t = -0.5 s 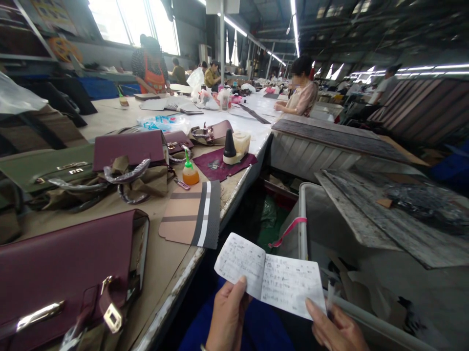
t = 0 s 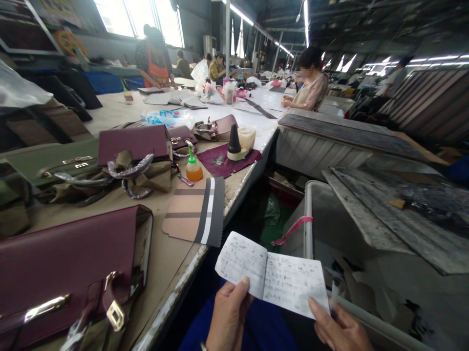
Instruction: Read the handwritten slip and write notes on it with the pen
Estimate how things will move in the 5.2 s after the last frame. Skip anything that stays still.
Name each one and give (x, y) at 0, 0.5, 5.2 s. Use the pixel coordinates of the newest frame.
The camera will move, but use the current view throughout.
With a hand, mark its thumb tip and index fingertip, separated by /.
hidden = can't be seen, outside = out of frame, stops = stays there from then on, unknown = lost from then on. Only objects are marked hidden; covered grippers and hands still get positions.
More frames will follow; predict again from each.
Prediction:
small handwritten notebook: (270, 275) (267, 273) (257, 270)
pen with black grip: hidden (331, 290) (320, 279)
left hand: (251, 276)/(254, 273) (247, 276)/(249, 272) (235, 277)/(238, 270)

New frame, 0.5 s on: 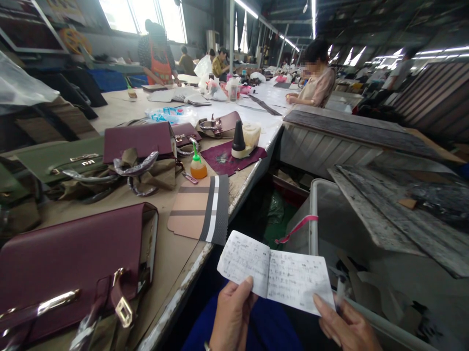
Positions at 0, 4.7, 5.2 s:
small handwritten notebook: (273, 273) (263, 270) (262, 272)
pen with black grip: (340, 292) (329, 281) (327, 284)
left hand: (253, 275)/(255, 272) (240, 276)/(244, 270) (241, 276)/(242, 268)
right hand: (315, 297)/(322, 319) (305, 288)/(317, 313) (303, 287)/(317, 314)

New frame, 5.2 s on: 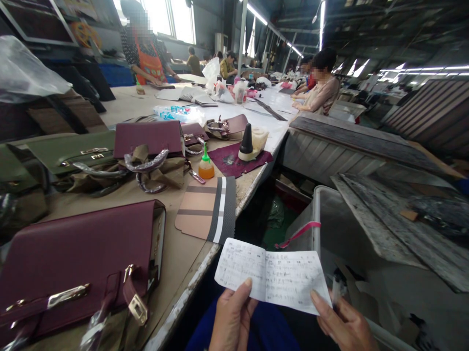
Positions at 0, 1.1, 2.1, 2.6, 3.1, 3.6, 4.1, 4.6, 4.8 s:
small handwritten notebook: (270, 276) (269, 276) (269, 276) (267, 272) (265, 272) (265, 272) (264, 272) (261, 270) (260, 269)
pen with black grip: (336, 292) (332, 292) (329, 289) (327, 286) (325, 283) (324, 280) (328, 282) (322, 280) (320, 280)

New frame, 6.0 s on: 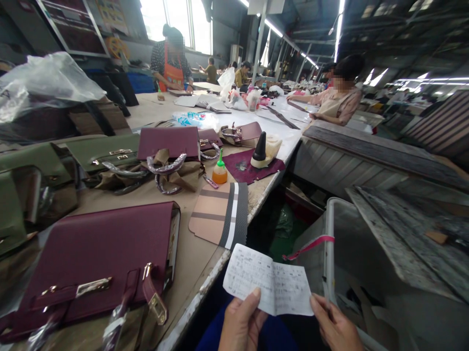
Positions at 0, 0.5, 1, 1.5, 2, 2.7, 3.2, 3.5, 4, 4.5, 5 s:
small handwritten notebook: (270, 283) (271, 283) (273, 284) (270, 281) (263, 278) (261, 275) (259, 274) (259, 275) (259, 276) (259, 279) (257, 280)
pen with black grip: (326, 295) (346, 294) (354, 294) (350, 288) (341, 282) (339, 281) (335, 280) (336, 281) (334, 280) (333, 282) (326, 279)
left hand: (258, 288)/(260, 281) (255, 290)/(256, 280) (254, 289)/(253, 275) (249, 286)/(249, 274) (245, 284)/(246, 274) (242, 282)/(243, 271) (240, 280)/(241, 268) (240, 282)/(241, 270) (240, 284)/(240, 271) (238, 285)/(231, 264) (238, 285)/(231, 266)
right hand: (313, 296)/(307, 300) (323, 298)/(324, 317) (328, 298)/(330, 318) (323, 293)/(325, 309) (316, 287)/(317, 303) (314, 285)/(316, 304) (312, 287)/(313, 302) (312, 287)/(314, 303) (312, 287)/(315, 305) (312, 288)/(311, 303) (306, 285)/(304, 295)

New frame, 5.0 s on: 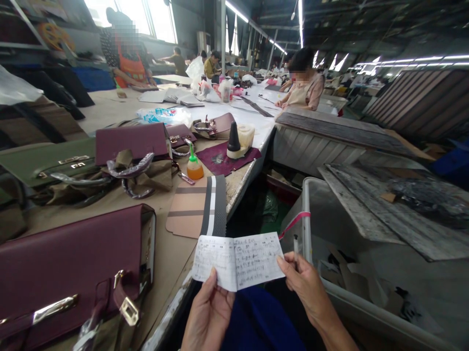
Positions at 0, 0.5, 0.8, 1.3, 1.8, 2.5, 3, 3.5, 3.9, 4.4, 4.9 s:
small handwritten notebook: (237, 262) (242, 261) (250, 258) (253, 257) (252, 260) (236, 251) (202, 237) (196, 237) stops
pen with black grip: (296, 248) (299, 250) (315, 250) (317, 249) (317, 249) (283, 237) (262, 230) (226, 240) (233, 240) (229, 241) (215, 253)
left hand: (219, 271)/(213, 256) (222, 267)/(222, 254) (229, 264)/(228, 258) (227, 264)/(237, 261) unknown
right hand: (279, 256)/(280, 266) (285, 258)/(279, 269) (293, 257)/(290, 265) (296, 256)/(290, 252) (293, 256)/(292, 247) (255, 249)/(254, 251) (257, 222)/(248, 227) (211, 238)/(210, 239) (211, 236)/(212, 242) (209, 239)/(211, 245) (196, 251)/(195, 257)

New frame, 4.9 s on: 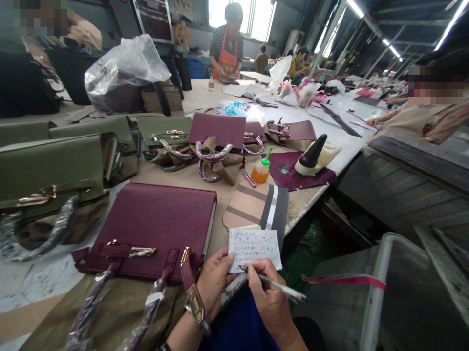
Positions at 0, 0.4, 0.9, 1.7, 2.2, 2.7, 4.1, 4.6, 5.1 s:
pen with black grip: (273, 283) (272, 286) (282, 308) (273, 304) (268, 297) (267, 296) (272, 305) (270, 305) (267, 300)
right hand: (252, 267)/(248, 271) (250, 270)/(246, 273) (259, 285)/(253, 285) (252, 280)/(247, 277) (249, 275)/(244, 274) (249, 275)/(245, 273) (252, 280)/(248, 278) (251, 281)/(247, 278) (248, 275)/(245, 273)

